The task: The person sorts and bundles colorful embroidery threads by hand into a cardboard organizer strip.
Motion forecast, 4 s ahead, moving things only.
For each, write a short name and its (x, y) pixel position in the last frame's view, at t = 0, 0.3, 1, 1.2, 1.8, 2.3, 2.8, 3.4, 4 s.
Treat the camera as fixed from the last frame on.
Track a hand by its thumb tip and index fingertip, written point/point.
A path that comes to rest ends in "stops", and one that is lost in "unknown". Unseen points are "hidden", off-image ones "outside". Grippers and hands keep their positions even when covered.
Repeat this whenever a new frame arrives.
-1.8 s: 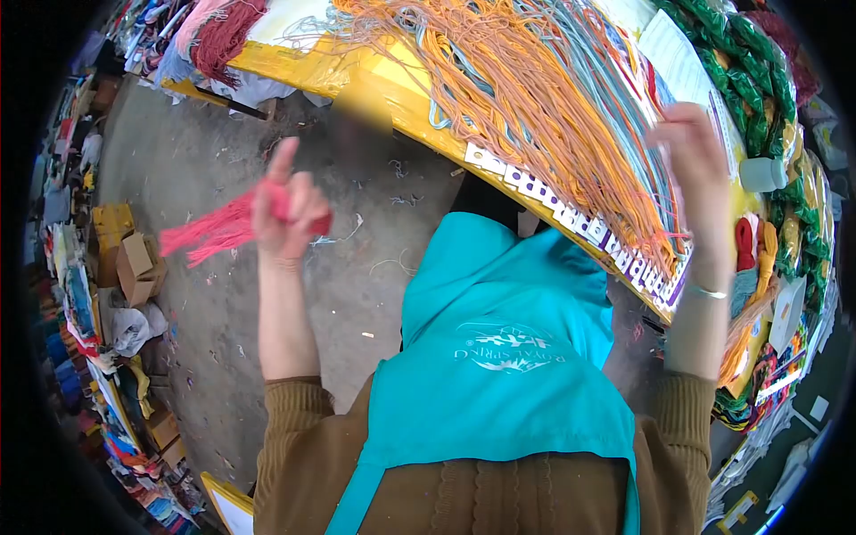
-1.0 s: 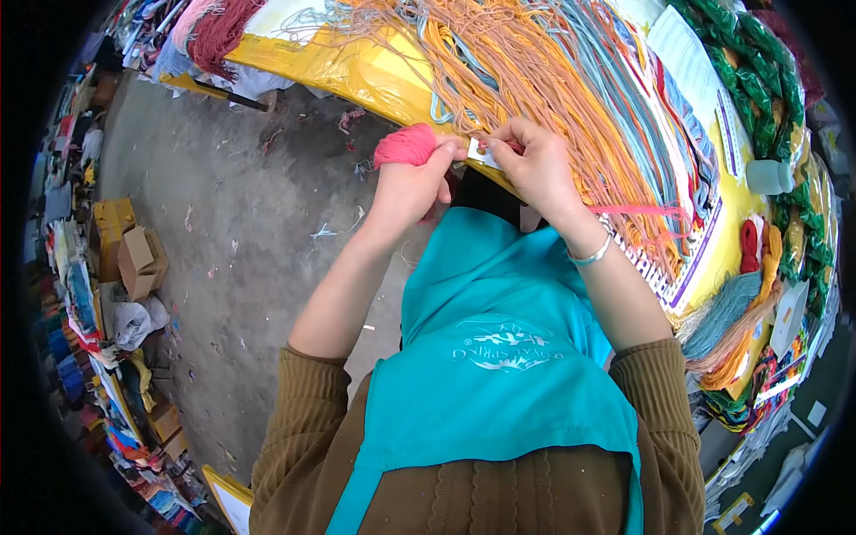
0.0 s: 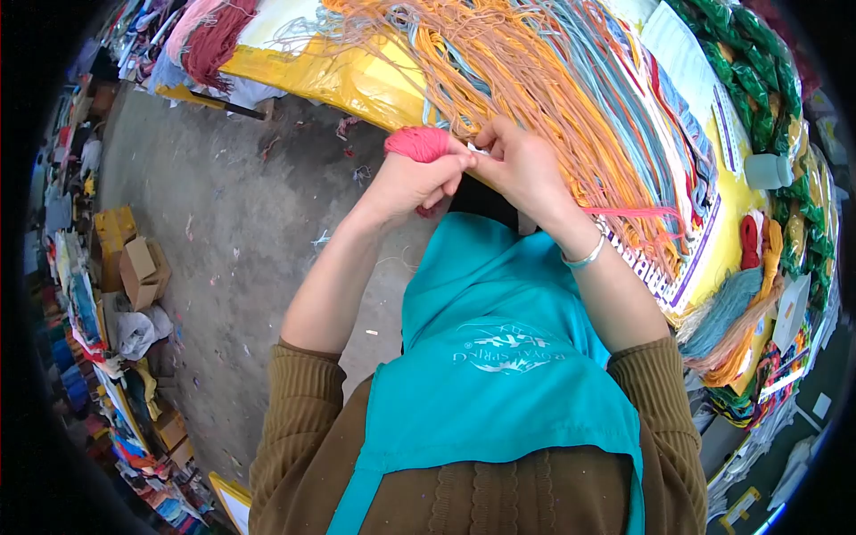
pink thread bundle: (419, 144) (435, 131) (338, 128) (285, 93) (202, 34) (170, 39) (251, 147) (405, 149) (410, 142)
length of pink thread: (626, 211) (630, 212) (350, 95) (320, 53) (340, 53) (365, 76) stops
left hand: (465, 156)/(469, 168) (476, 149)/(469, 166) (276, 45)/(271, 55) outside/(209, 6) outside unknown
right hand: (469, 157)/(485, 150) (471, 137)/(481, 142) (477, 144)/(480, 139) (486, 150)/(483, 142) (481, 149)/(482, 142) (480, 149)/(480, 143) (482, 147)/(481, 141) (480, 169)/(483, 154) (477, 171)/(485, 155)

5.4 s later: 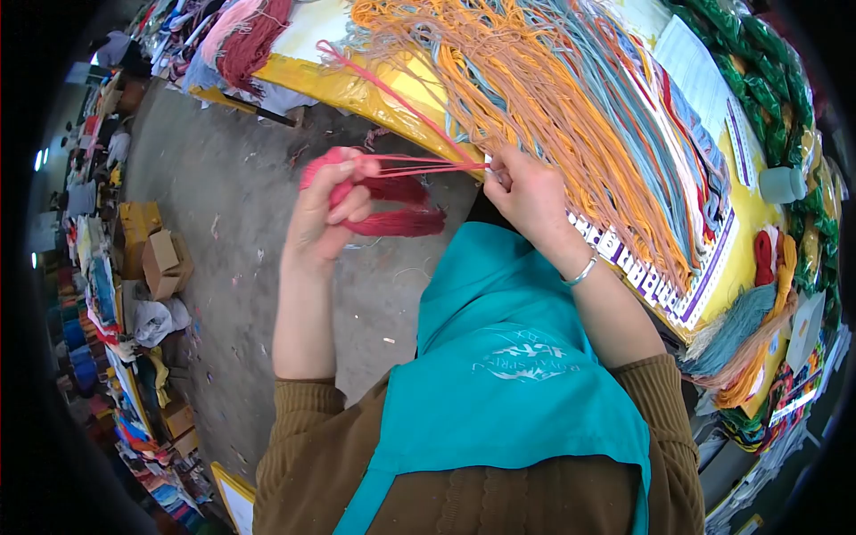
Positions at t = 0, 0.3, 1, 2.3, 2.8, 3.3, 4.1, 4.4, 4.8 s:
pink thread bundle: (350, 191) (251, 247) (154, 300) (311, 251) (317, 255) (249, 268) (260, 199) (317, 180) (428, 180)
length of pink thread: (415, 163) (268, 180) (198, 264) (298, 151) (329, 141) (397, 39) (397, 138) (532, 134) (602, 180)
left hand: (346, 167)/(354, 157) (116, 229)/(119, 229) (82, 276)/(83, 258) (288, 215)/(304, 210) (276, 216)/(288, 191) (213, 199)/(230, 150) (310, 139)/(343, 142) (369, 142)/(385, 150) (478, 167)/(486, 175)

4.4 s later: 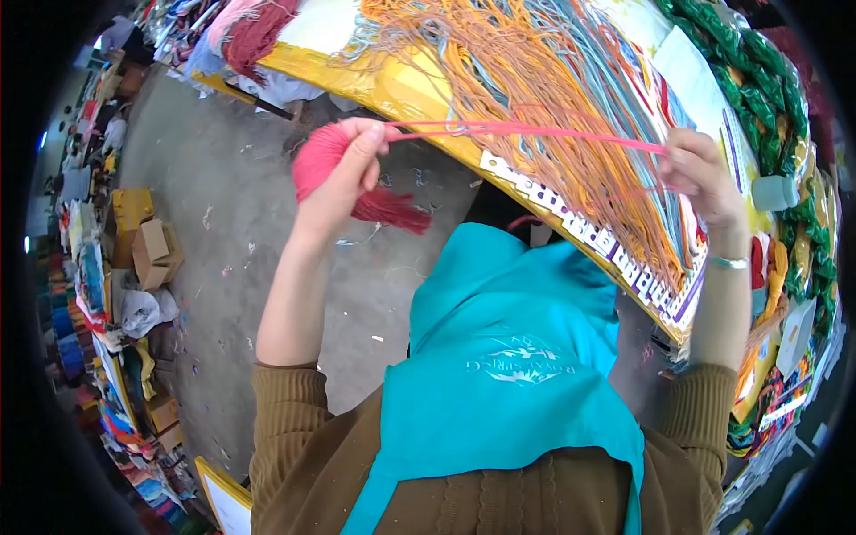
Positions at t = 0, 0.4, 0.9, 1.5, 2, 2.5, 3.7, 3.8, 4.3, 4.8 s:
pink thread bundle: (324, 160) (431, 170) (424, 174) (418, 160) (442, 147) (423, 138) (433, 149) (395, 132) (344, 98) (434, 145)
length of pink thread: (535, 130) (600, 178) (613, 190) (619, 190) (621, 191) (625, 194) (473, 133) (459, 133) (382, 77) (415, 99)
white cardboard organizer strip: (586, 231) (586, 231) (605, 233) (595, 234) (598, 234) (603, 234) (561, 218) (563, 223) (568, 229) (604, 231)
left hand: (378, 126)/(392, 136) (482, 159)/(488, 168) (476, 163)/(486, 172) (465, 150)/(472, 156) (489, 157)/(495, 162) (471, 144)/(474, 151) (444, 102)/(434, 105) (377, 56)/(362, 64) (339, 34)/(343, 38) (476, 167)/(474, 148)
right hand: (670, 150)/(666, 165) (757, 192)/(760, 176) (489, 183)/(485, 147) (510, 159)/(510, 156) (506, 161)/(508, 159) (491, 159)/(506, 155) (500, 143)/(504, 148) (501, 149)/(504, 150) (505, 158)/(505, 147) (504, 168)/(506, 154)

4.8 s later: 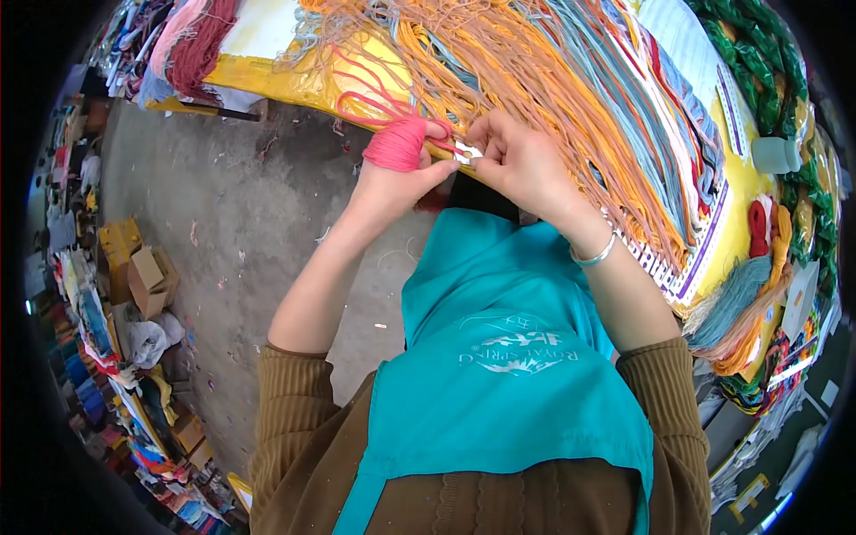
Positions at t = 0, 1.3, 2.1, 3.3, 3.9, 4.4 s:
pink thread bundle: (397, 144) (411, 136) (264, 88) (397, 198) (402, 187) (407, 189)
length of pink thread: (368, 96) (376, 94) (334, 55) (367, 72) stops
length of pink thread: hidden hidden hidden (448, 179) (463, 183) (470, 189)
white cardboard organizer strip: (599, 217) (580, 215) (584, 219) (582, 228) stops
left hand: (448, 162)/(443, 141) (447, 141)/(443, 134) (266, 22)/(266, 30) (417, 185)/(445, 155) (456, 187)/(456, 149) (458, 190)/(457, 149)
right hand: (480, 162)/(481, 144) (472, 167)/(477, 139) (475, 164)/(486, 168) (472, 192)/(469, 191) (483, 194)/(479, 196) (490, 190)/(485, 192)

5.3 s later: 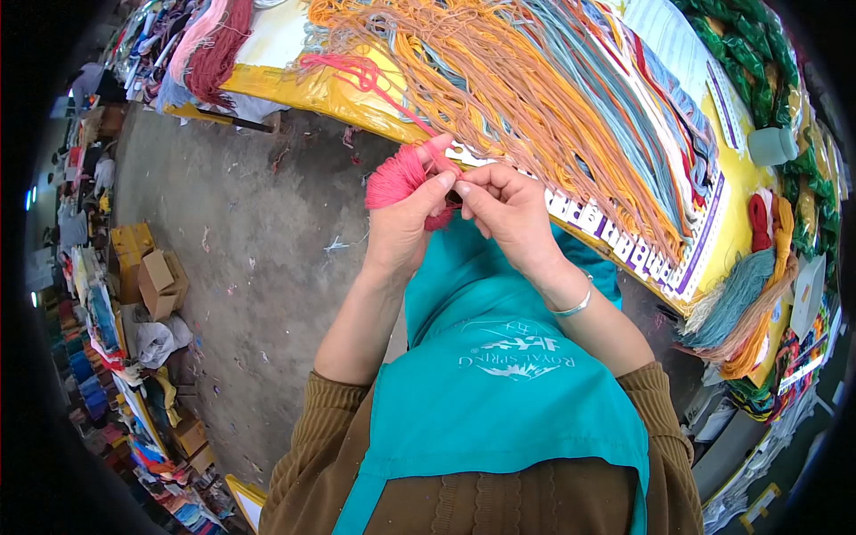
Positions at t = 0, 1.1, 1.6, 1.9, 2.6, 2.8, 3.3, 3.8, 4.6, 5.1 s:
pink thread bundle: (400, 177) (268, 243) (363, 228) (401, 201) (403, 158) (403, 155) (402, 147) (389, 131) (369, 138) (283, 91)
length of pink thread: (453, 174) (672, 304) (430, 233) (459, 195) (495, 157) (489, 155) (465, 153) (440, 133) (401, 103) (354, 75)
white cardboard organizer strip: (571, 211) (571, 211) (571, 211) (571, 211) (576, 208) (573, 205) (571, 203) (570, 197) (588, 205) (590, 204)
left hand: (449, 175)/(444, 137) (175, 241)/(181, 242) (421, 229)/(431, 215) (450, 187)/(456, 196) (453, 150)/(454, 161) (454, 151)/(459, 156) (444, 147)/(450, 159) (436, 139)/(438, 151) (359, 75)/(340, 89) (271, 34)/(290, 31)
right hand: (462, 186)/(456, 184) (791, 292)/(792, 288) (453, 241)/(439, 201) (480, 201)/(478, 191) (480, 156)/(485, 155) (477, 156)/(483, 154) (472, 157)/(479, 156) (451, 146)/(468, 140) (464, 140)/(469, 136) (472, 146)/(472, 137)

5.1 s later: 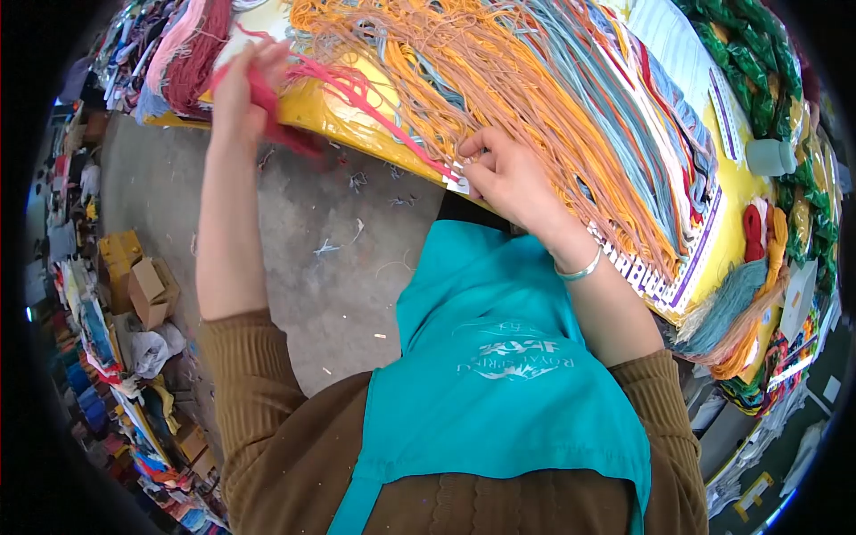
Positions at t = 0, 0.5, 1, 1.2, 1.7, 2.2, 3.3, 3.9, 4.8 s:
pink thread bundle: (265, 107) (372, 207) (398, 220) (404, 225) (391, 217) (387, 213) (388, 212) (306, 224) (427, 228)
length of pink thread: (341, 88) (319, 112) stops
length of pink thread: hidden hidden hidden hidden (444, 200) (442, 204) (451, 193) (587, 278) (501, 231)
white cardboard organizer strip: (593, 235) (564, 268) stops
left hand: (249, 46)/(270, 40) (364, 163)/(421, 134) (425, 200)/(471, 169) (419, 199)/(473, 172) (435, 215)/(452, 175) (433, 208)/(447, 170) (417, 210)/(435, 207) (183, 229)/(184, 239) (474, 224)/(473, 230)
right hand: (472, 170)/(470, 158) (407, 198)/(402, 189) (445, 214)/(444, 211) (460, 214)/(459, 213) (460, 211)/(461, 211) (455, 217)/(457, 208) (479, 218)/(476, 216) (754, 318)/(748, 324) (494, 241)/(492, 208)

